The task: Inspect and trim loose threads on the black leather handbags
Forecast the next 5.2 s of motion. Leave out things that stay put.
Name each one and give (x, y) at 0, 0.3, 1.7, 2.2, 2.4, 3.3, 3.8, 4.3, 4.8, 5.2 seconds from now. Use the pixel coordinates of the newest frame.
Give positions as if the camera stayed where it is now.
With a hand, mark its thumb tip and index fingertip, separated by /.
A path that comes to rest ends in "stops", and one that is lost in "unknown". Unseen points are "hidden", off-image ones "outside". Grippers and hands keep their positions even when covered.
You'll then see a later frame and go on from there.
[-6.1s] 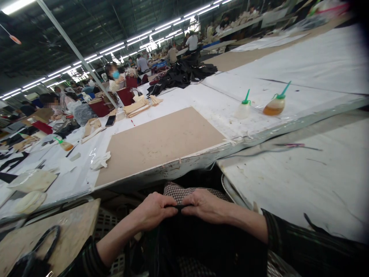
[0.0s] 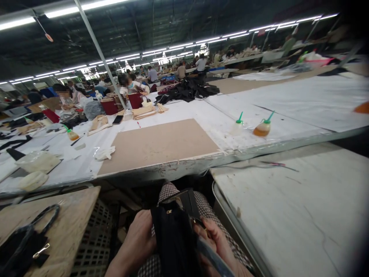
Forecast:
black leather handbag: (178, 239) (177, 232) (171, 211) (161, 213) (161, 209) (164, 209) (164, 208) (165, 211) (162, 213) (163, 214)
left hand: (160, 227)/(167, 216) (167, 205)/(167, 204) (159, 219)/(158, 216) (142, 226)/(140, 210) (140, 211)/(141, 206) (147, 202)/(146, 204) (153, 197)/(154, 200) (155, 196)/(152, 205) (151, 193)/(150, 198) (149, 194)/(148, 199)
right hand: (204, 219)/(206, 239) (208, 211)/(212, 231) (187, 205)/(182, 208) (163, 192)/(162, 188) (163, 189)/(165, 187) (168, 188)/(173, 190) (169, 187)/(174, 188) (169, 190)/(171, 190) stops

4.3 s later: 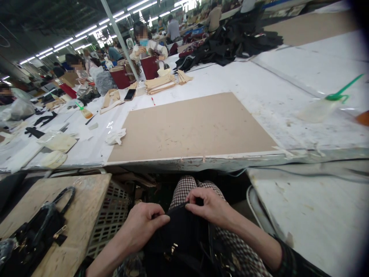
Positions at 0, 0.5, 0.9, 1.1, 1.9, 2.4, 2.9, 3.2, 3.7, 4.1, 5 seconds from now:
black leather handbag: (182, 242) (178, 249) (178, 250) (179, 250) (179, 253) (178, 253) (180, 257) (184, 257) (191, 260) (190, 258) (193, 257)
left hand: (169, 216)/(164, 226) (162, 215)/(161, 220) (159, 213)/(158, 221) (159, 210)/(156, 211) (119, 207)/(114, 211) (117, 196)/(113, 195) (168, 178)/(162, 175) (199, 196)/(191, 187) (203, 196)/(192, 189) (173, 196)/(172, 191) (201, 190)/(200, 186)
right hand: (188, 205)/(192, 208) (187, 205)/(192, 210) (188, 205)/(194, 210) (188, 206)/(194, 210) (187, 206)/(194, 210) (187, 206)/(194, 210) (188, 211)/(195, 215) (193, 222)/(200, 223) (201, 226)/(207, 225) (202, 224)/(211, 222) (195, 210)/(193, 207)

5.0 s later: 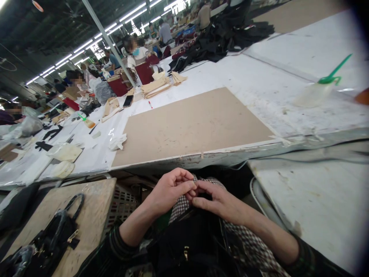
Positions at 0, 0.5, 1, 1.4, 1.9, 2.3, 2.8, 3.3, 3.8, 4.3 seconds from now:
black leather handbag: (192, 246) (193, 248) (194, 246) (191, 246) (194, 247) (193, 249) (193, 248) (196, 247) (199, 241) (201, 242)
left hand: (196, 183)/(195, 180) (195, 179)/(194, 174) (178, 240)/(175, 227) (177, 236)/(174, 231) (179, 237)/(176, 221) (178, 232)/(178, 223) (178, 229)/(177, 226) (179, 221)/(179, 226) (178, 222)/(176, 229) (181, 224)/(178, 230)
right hand: (192, 203)/(191, 200) (188, 200)/(189, 204) (188, 208)/(188, 204) (191, 206)/(191, 205) (201, 206)/(199, 208) (204, 210)/(200, 211) (207, 208)/(204, 209) (209, 209)/(206, 209) (206, 215)/(209, 213) (205, 202)/(212, 207)

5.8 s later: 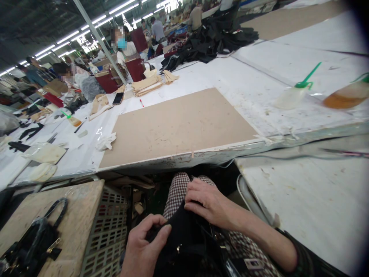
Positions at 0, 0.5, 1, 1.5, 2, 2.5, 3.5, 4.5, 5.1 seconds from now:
black leather handbag: (188, 242) (186, 242) (182, 245) (186, 247) (174, 256) (206, 268) (217, 251) (215, 251) (213, 248)
left hand: (170, 225)/(168, 232) (169, 224)/(167, 231) (179, 209)/(181, 212) (178, 214)/(175, 222) (168, 229)/(166, 220) (172, 235)/(185, 212) (193, 209)/(187, 214) (191, 206)/(186, 210) (192, 204)/(182, 205)
right hand: (186, 206)/(190, 209) (185, 205)/(188, 207) (185, 205)/(184, 201) (196, 213)/(193, 198) (215, 240)/(212, 204) (248, 270)/(224, 226) (239, 227)/(233, 234) (205, 215)/(214, 226) (199, 214)/(208, 220)

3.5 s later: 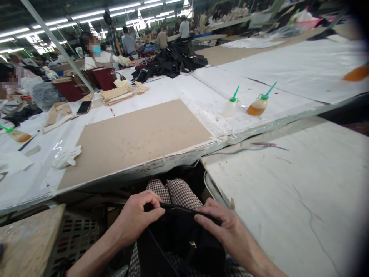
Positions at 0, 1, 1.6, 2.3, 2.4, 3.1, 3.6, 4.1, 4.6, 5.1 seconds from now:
black leather handbag: (182, 241) (181, 241) (180, 240) (192, 247) (194, 246) (184, 246) (183, 246) (182, 244) (188, 238) (190, 238)
left hand: (162, 209)/(157, 215) (161, 207)/(156, 212) (162, 205)/(152, 208) (158, 220)/(159, 217) (159, 221)/(160, 214) (153, 225)/(151, 207) (152, 222)/(150, 209) (155, 218)/(156, 212) (157, 211)/(158, 210) (160, 211)/(167, 210)
right hand: (197, 214)/(194, 222) (172, 211)/(180, 219) (168, 212)/(176, 216) (179, 217)/(174, 217) (176, 218)/(167, 214) (160, 210)/(160, 207) (164, 210)/(163, 212) (164, 208)/(164, 207) (171, 213)/(171, 214) (174, 212)/(171, 215)

